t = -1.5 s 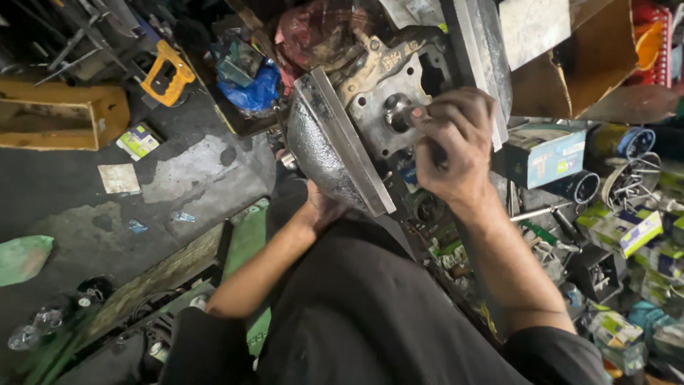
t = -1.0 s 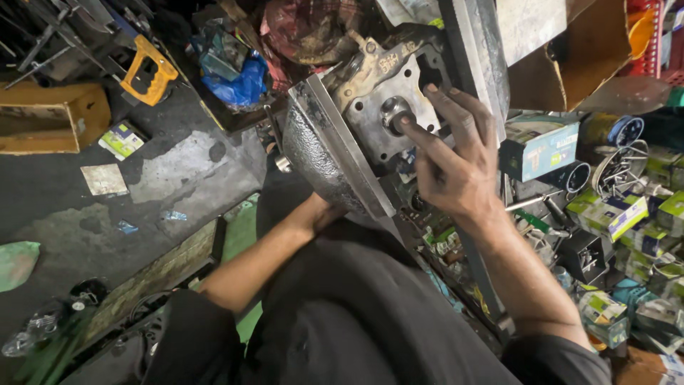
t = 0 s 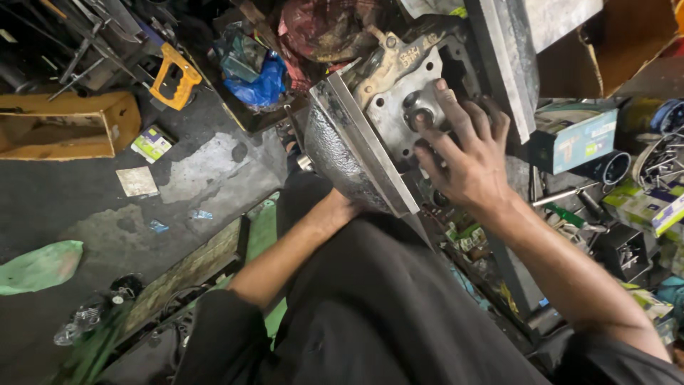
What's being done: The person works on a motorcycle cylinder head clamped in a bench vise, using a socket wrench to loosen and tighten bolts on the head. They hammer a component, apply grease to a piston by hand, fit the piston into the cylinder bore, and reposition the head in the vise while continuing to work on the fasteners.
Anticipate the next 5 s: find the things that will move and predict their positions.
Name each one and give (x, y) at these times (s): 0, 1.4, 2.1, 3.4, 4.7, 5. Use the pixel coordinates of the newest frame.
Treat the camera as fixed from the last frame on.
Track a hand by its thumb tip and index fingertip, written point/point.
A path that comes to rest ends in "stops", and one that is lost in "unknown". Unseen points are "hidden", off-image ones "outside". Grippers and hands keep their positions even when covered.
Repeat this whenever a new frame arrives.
steel engine valve: (421, 119) (504, 217) hidden hidden hidden hidden
left hand: (374, 152)/(394, 143) (355, 191)/(355, 178) (295, 98)/(271, 75) (307, 128)/(324, 128) (314, 150)/(319, 131) (376, 179)/(374, 162)
right hand: (423, 148)/(425, 126) (504, 195)/(518, 187) (433, 136)/(414, 113) (399, 106)/(400, 114) (365, 114)/(362, 100) (416, 162)/(409, 149)

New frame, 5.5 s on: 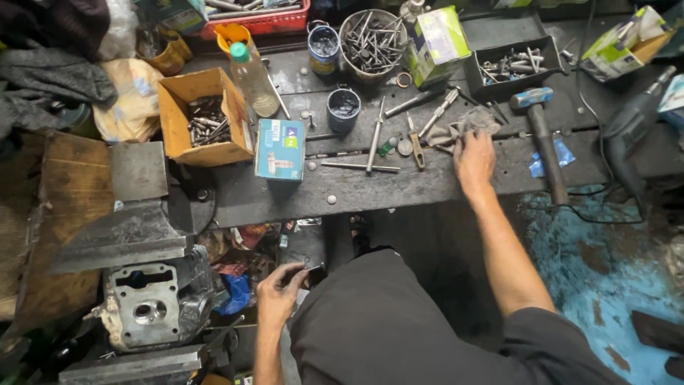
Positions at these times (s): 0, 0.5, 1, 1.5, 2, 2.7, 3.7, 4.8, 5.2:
steel engine valve: (311, 268) (317, 279) (293, 271) (325, 215) (307, 218) (297, 223) (314, 226) (324, 236) (316, 252)
left hand: (302, 274)/(299, 265) (308, 277)/(306, 269) (283, 273)/(272, 269) (318, 230)/(312, 230) (311, 234)/(302, 238) (302, 237)/(283, 248) (320, 236)/(296, 246) (326, 244)/(300, 254) (316, 261)/(290, 270)
right hand: (457, 140)/(469, 129) (361, 123)/(355, 108) (375, 126)/(353, 108) (384, 186)/(316, 176) (368, 246)/(327, 188) (331, 253)/(320, 211) (358, 258)/(338, 195) (363, 268)/(347, 209) (360, 149)/(357, 112)

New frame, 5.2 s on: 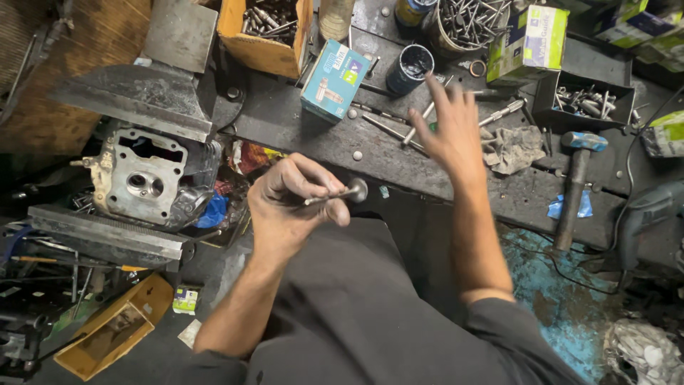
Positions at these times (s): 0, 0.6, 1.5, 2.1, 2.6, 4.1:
steel engine valve: (348, 192) (305, 205) (260, 218) (211, 212) (169, 174) (157, 186)
left hand: (345, 201)/(315, 199) (299, 219)/(272, 213) (270, 228)/(248, 240) (227, 266)/(220, 271) (118, 228)/(104, 239) (96, 226)/(89, 238)
right hand: (411, 117)/(426, 79) (416, 144)/(359, 113) (301, 228)/(286, 203) (219, 202)/(236, 182) (192, 174)/(185, 160) (378, 106)/(381, 90)

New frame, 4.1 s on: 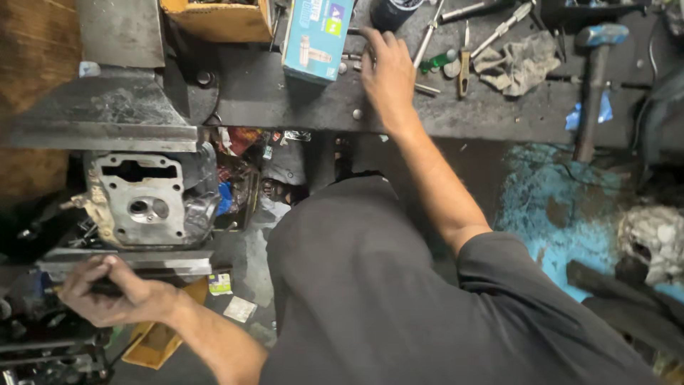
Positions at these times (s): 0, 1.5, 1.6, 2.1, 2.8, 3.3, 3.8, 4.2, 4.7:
thin dark metal rod: (358, 31) (471, 71) (432, 112) hidden hidden hidden hidden hidden hidden
left hand: (110, 257)/(108, 269) (337, 63)/(293, 31) (355, 86)/(336, 56) (280, 225)/(275, 211) (228, 266)/(140, 207) (215, 272)/(142, 197) (192, 258)/(138, 190) (185, 208)/(68, 129) (191, 212)/(72, 129)
right hand: (364, 50)/(364, 29) (480, 59)/(476, 60) (468, 80)/(459, 76) (352, 108)/(341, 102) (241, 167)/(235, 170) (245, 177)/(222, 168) (236, 182)/(208, 173) (236, 184)/(212, 180) (228, 193)/(199, 178)

